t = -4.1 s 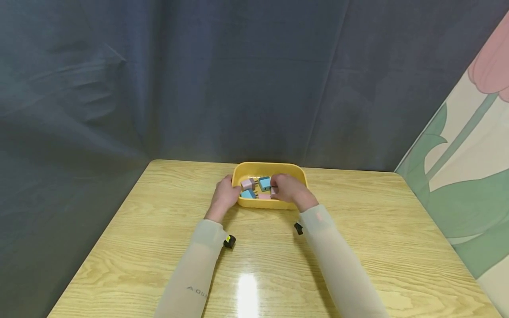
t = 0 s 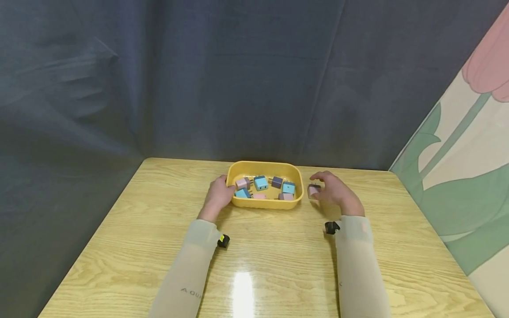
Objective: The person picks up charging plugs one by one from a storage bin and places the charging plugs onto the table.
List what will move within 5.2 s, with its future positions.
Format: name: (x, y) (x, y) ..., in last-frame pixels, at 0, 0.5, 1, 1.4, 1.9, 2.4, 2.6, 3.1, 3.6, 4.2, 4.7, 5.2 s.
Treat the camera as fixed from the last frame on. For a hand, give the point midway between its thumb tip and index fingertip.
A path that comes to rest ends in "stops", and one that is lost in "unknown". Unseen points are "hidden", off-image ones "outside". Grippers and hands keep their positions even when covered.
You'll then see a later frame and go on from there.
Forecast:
pink and mauve charging plug: (286, 196) (286, 196) (286, 196) (286, 196) (282, 196) (277, 195) (276, 195) (270, 194) (270, 192) (271, 193) (270, 191) (271, 185)
right hand: (316, 187) (316, 180) (301, 176) (288, 186) (286, 195) (280, 194) (278, 194) (278, 189) (277, 189) (275, 191) (274, 190) (273, 187)

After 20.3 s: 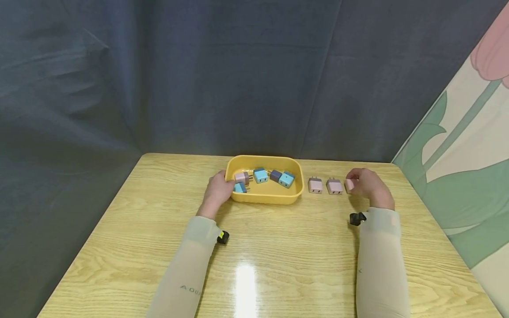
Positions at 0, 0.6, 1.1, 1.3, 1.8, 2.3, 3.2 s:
right hand: (354, 185) (354, 185) (353, 183) (353, 183) (353, 181) (353, 179) (352, 173)

